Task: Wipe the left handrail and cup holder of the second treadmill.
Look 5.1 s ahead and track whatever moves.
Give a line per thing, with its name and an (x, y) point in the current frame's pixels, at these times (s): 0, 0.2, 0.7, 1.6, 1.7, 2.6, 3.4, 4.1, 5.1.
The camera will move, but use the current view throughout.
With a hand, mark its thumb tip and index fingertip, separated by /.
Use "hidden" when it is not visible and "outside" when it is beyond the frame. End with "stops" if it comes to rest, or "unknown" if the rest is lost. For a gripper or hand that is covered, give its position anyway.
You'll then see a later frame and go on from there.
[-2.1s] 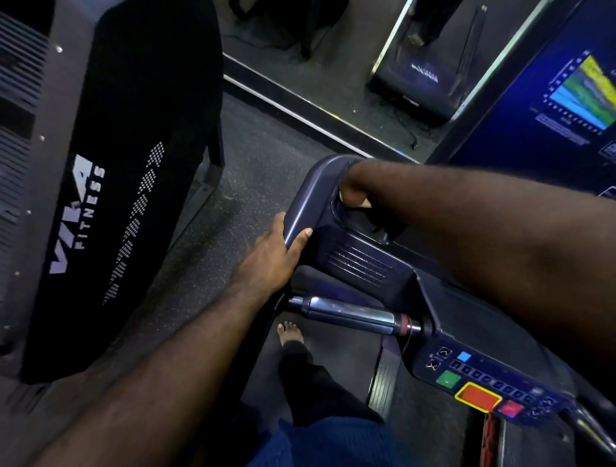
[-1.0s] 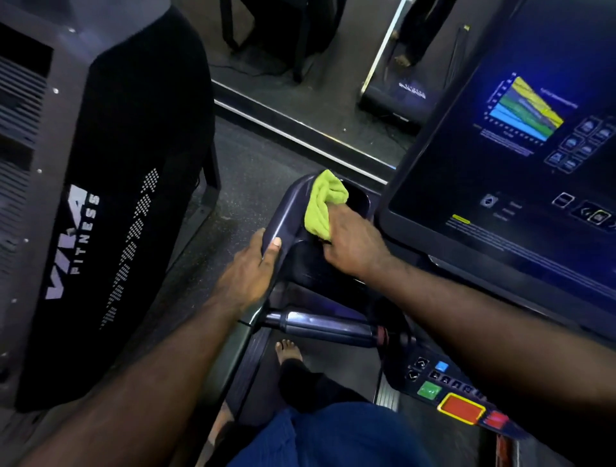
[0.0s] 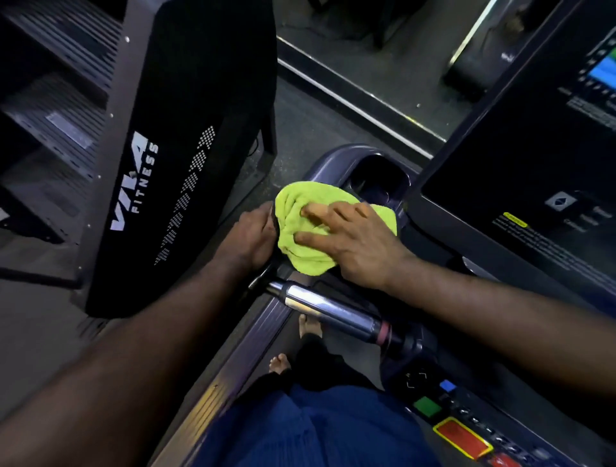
lime-green towel: (316, 223) (311, 217) (330, 241) (345, 254) (328, 226) (333, 243) (335, 274) (373, 298) (379, 305)
left hand: (275, 205)/(275, 223) (267, 200)/(271, 221) (284, 264)/(252, 225) (316, 305)/(285, 223) (317, 306)/(286, 223) (316, 304)/(283, 223) (320, 310)/(288, 227) stops
right hand: (335, 257)/(306, 228) (319, 273)/(310, 247) (344, 272)/(323, 262) (359, 277)/(338, 260) (347, 272)/(329, 248) (342, 290)/(318, 264) (346, 295)/(323, 256) (362, 302)/(365, 298) (373, 307)/(374, 293)

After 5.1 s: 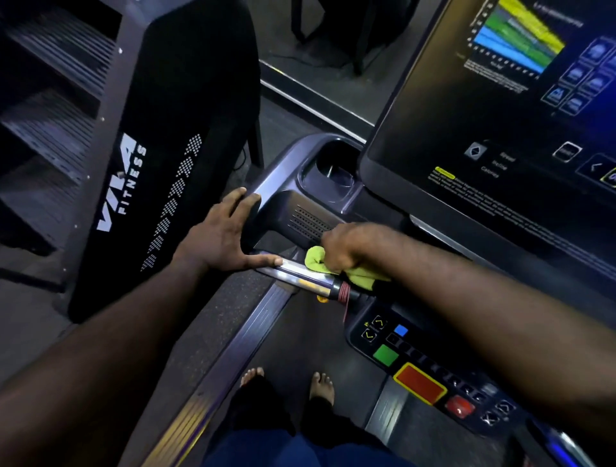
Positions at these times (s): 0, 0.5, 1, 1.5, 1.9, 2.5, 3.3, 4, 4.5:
lime-green towel: (342, 267) (345, 258) (341, 262) (368, 256) (424, 226) (430, 263) (396, 252) (357, 267) (360, 262)
left hand: (282, 261)/(257, 194) (272, 252)/(248, 193) (317, 222)/(325, 219) (314, 240)/(338, 180) (334, 192)/(351, 184) (432, 217)/(425, 241) (340, 246)/(335, 197) (304, 283)/(294, 261) (306, 284)/(287, 265)
right hand: (335, 267)/(338, 258) (340, 247)/(336, 230) (352, 231)/(337, 227) (422, 223)/(434, 208) (508, 169)/(520, 149) (438, 283)/(476, 219) (408, 271)/(417, 199) (378, 270)/(343, 260) (363, 250)/(341, 253)

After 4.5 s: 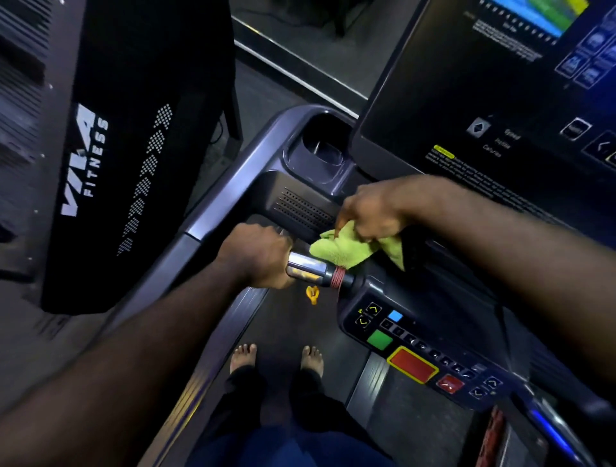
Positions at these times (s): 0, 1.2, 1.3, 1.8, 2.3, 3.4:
lime-green towel: (353, 247) (335, 218) (324, 212) (284, 267) (262, 261) (285, 147)
left hand: (296, 272)/(276, 253) (262, 273)/(258, 209) (240, 267)/(223, 182) (222, 254)/(211, 176) (222, 256)/(211, 175) (264, 207)/(257, 133)
right hand: (356, 235)/(332, 238) (351, 207)/(339, 197) (333, 211)/(327, 189) (272, 274)/(260, 224) (248, 283)/(267, 224) (290, 150)/(301, 143)

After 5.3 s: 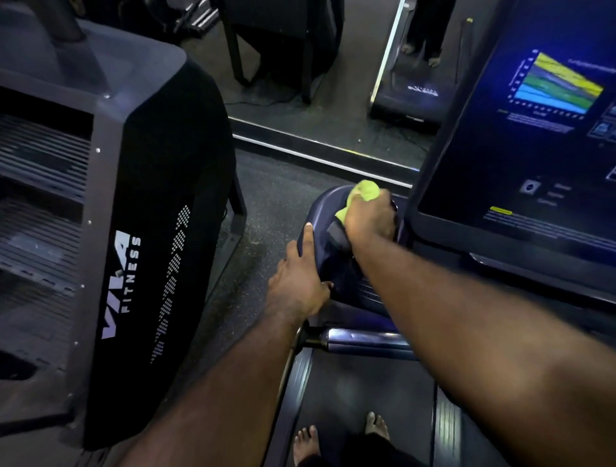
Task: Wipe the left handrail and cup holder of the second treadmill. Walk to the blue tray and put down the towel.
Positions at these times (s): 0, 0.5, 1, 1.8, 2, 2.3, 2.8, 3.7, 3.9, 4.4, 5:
lime-green towel: (358, 200) (354, 257) (402, 319) (528, 355) (486, 410) outside outside hidden hidden hidden hidden
left hand: (331, 285)/(308, 224) (329, 291)/(308, 226) (377, 375)/(347, 342) (421, 360)/(407, 336) (421, 364)/(407, 335) (452, 436)/(485, 357) outside unknown
right hand: (360, 194)/(374, 197) (373, 294)/(347, 261) (415, 322)/(384, 318) (513, 412)/(538, 346) outside/(483, 404) outside outside unknown

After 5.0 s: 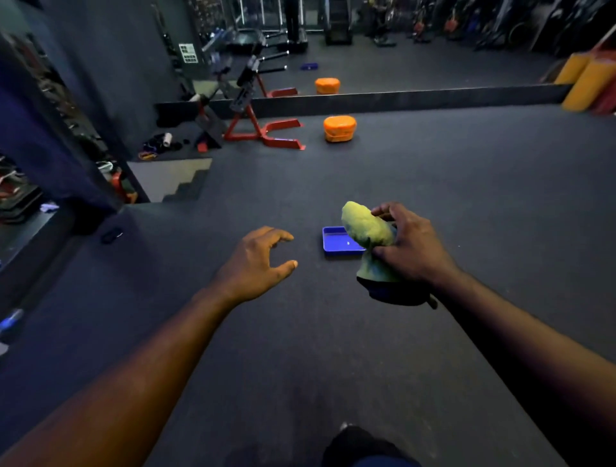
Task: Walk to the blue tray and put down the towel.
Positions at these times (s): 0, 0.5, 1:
lime-green towel: (377, 252) (395, 209) (377, 181)
left hand: (294, 264)/(290, 239) (341, 209)/(339, 196) (347, 177)/(346, 171)
right hand: (376, 252)/(373, 216) (389, 203)/(393, 183) (376, 179)/(375, 164)

